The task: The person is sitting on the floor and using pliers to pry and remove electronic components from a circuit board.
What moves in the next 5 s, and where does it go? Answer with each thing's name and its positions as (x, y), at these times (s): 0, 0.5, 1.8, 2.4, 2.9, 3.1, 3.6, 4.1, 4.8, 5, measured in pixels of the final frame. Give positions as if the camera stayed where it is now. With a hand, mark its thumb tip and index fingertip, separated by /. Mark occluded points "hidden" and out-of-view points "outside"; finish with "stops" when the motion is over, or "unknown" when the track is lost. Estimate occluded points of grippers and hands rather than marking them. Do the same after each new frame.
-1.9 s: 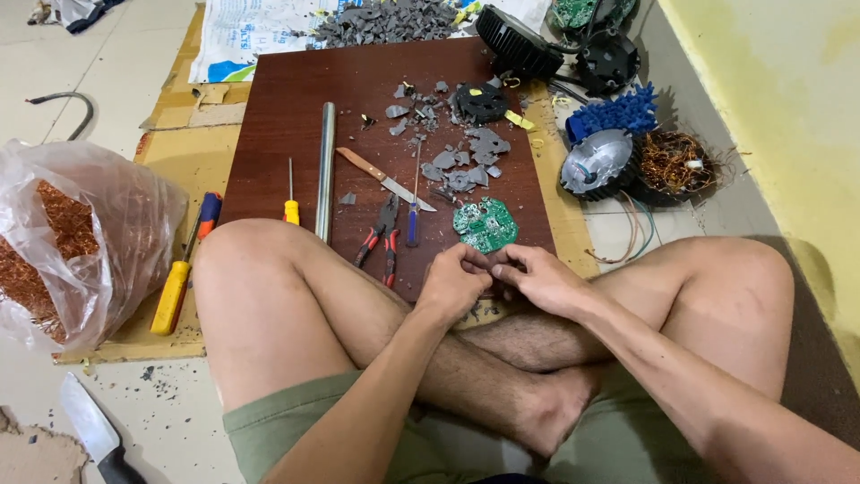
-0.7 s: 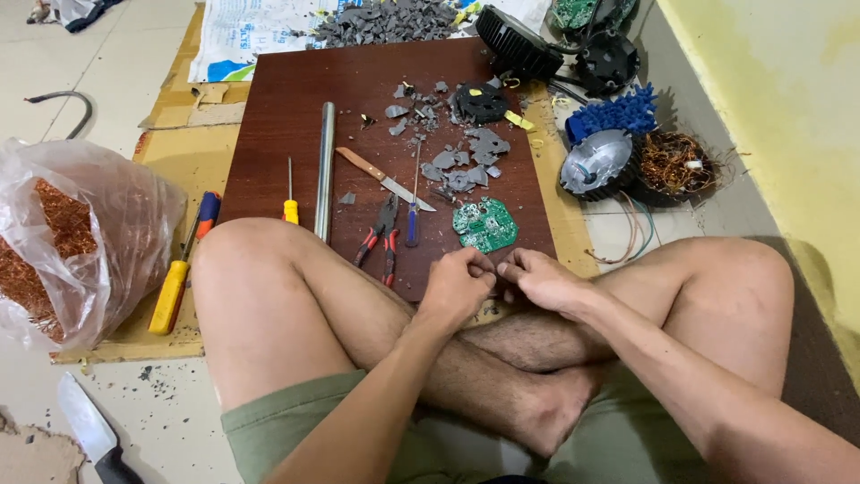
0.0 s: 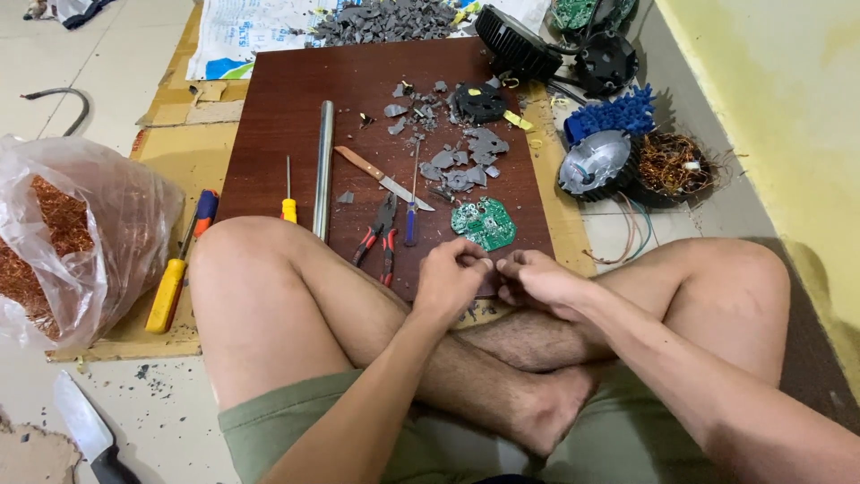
left hand: (488, 270)/(487, 261) (469, 262)/(467, 255) (450, 251)/(445, 246) (455, 250)/(450, 246) (462, 253)/(456, 251) (461, 251)/(456, 250) (481, 286)/(484, 272) (484, 283)/(488, 271) (480, 272)/(481, 272) (481, 278)/(483, 276)
right hand: (498, 263)/(500, 275) (492, 272)/(492, 280) (495, 275)/(497, 283) (516, 234)/(509, 247) (457, 320)/(462, 319) (443, 327)/(447, 326) (488, 247)/(490, 236) (496, 266)/(492, 283) stops

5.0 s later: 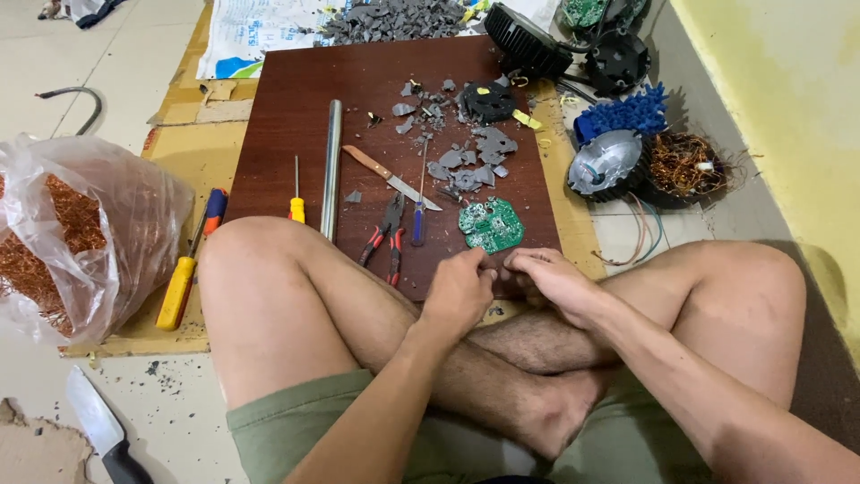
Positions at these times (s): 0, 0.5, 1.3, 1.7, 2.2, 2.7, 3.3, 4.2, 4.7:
green circuit board: (490, 225) (490, 225) (490, 225) (490, 225) (490, 225) (490, 225) (493, 220) (486, 248) (493, 244)
small copper wire coil: (500, 269) hidden hidden (506, 274) (507, 268) (690, 129) hidden hidden hidden
left hand: (491, 275)/(492, 273) (482, 270)/(482, 270) (498, 265)/(501, 268) (503, 285)/(499, 285) (507, 281)/(500, 279) (504, 293)/(498, 293) (444, 266)/(432, 237) (441, 234)/(415, 226) (459, 287)/(472, 278)
right hand: (507, 267)/(505, 277) (507, 269)/(505, 284) (519, 255)/(514, 266) (508, 263)/(505, 275) (510, 265)/(514, 275) (704, 132)/(695, 132) (476, 266)/(488, 220) (491, 277)/(498, 233) (503, 274)/(519, 231)

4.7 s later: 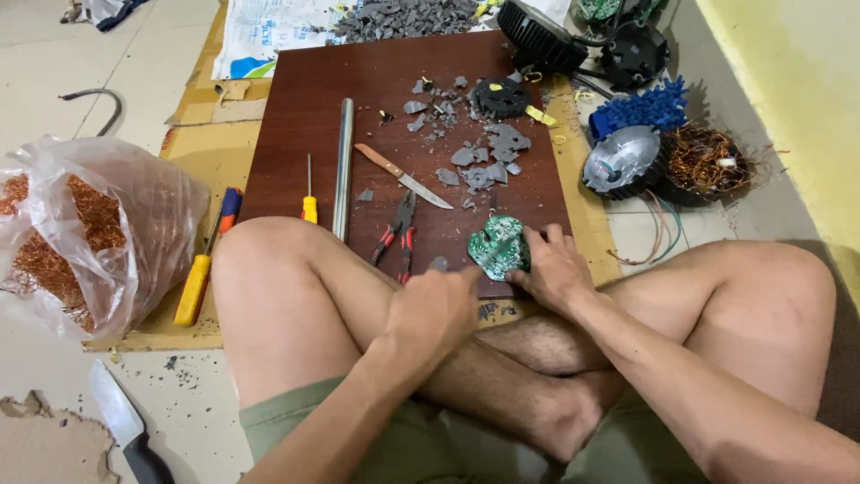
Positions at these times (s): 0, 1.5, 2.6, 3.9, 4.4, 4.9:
green circuit board: (499, 247) (557, 233) (541, 243) (554, 233) (552, 237) (552, 245)
red and black pliers: (399, 234) (414, 214) (473, 244) (489, 252) (478, 237) (496, 259)
blue-handled screwdriver: hidden (408, 192) (410, 210) stops
left hand: (463, 292)/(476, 282) (412, 231)/(396, 233) (450, 269)/(446, 231) (496, 264)/(507, 259) (456, 256)/(468, 218) (496, 288)/(507, 283)
right hand: (509, 277)/(526, 232) (579, 197)/(532, 208) (562, 192)/(515, 221) (574, 193)/(540, 210) (586, 188)/(533, 215) (561, 199)/(533, 219)

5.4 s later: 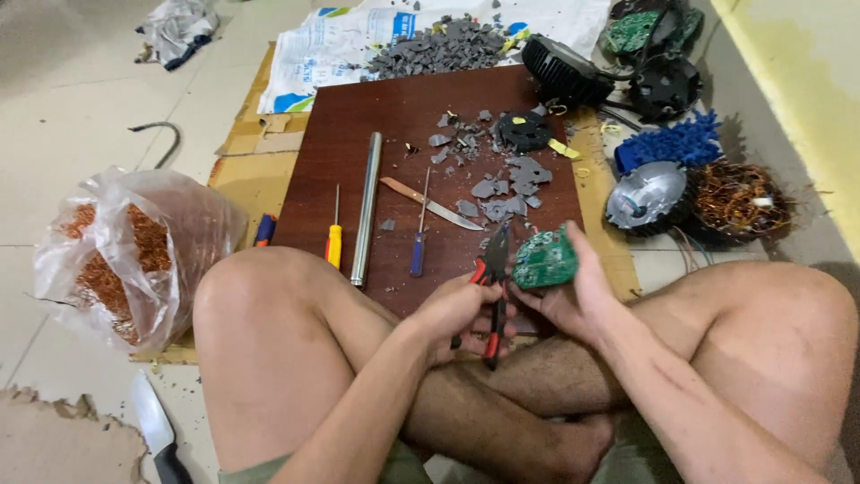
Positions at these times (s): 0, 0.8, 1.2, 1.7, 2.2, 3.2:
green circuit board: (546, 259) (482, 274) (482, 274) (482, 274) (482, 274) (499, 270)
red and black pliers: (490, 285) (500, 304) (496, 303) (489, 282) (447, 266) hidden
blue-handled screwdriver: (419, 238) (419, 238) (419, 238) (419, 238) (419, 238) (400, 212)
left hand: (494, 284)/(501, 289) (501, 317)/(506, 307) (499, 313)/(505, 303) (492, 295)/(499, 290) (445, 281)/(455, 275) (429, 243)/(425, 222)
right hand: (568, 214)/(538, 238) (536, 257)/(529, 244) (544, 253)/(545, 233) (587, 229)/(578, 232) (761, 181)/(753, 173) (508, 306)/(527, 278)

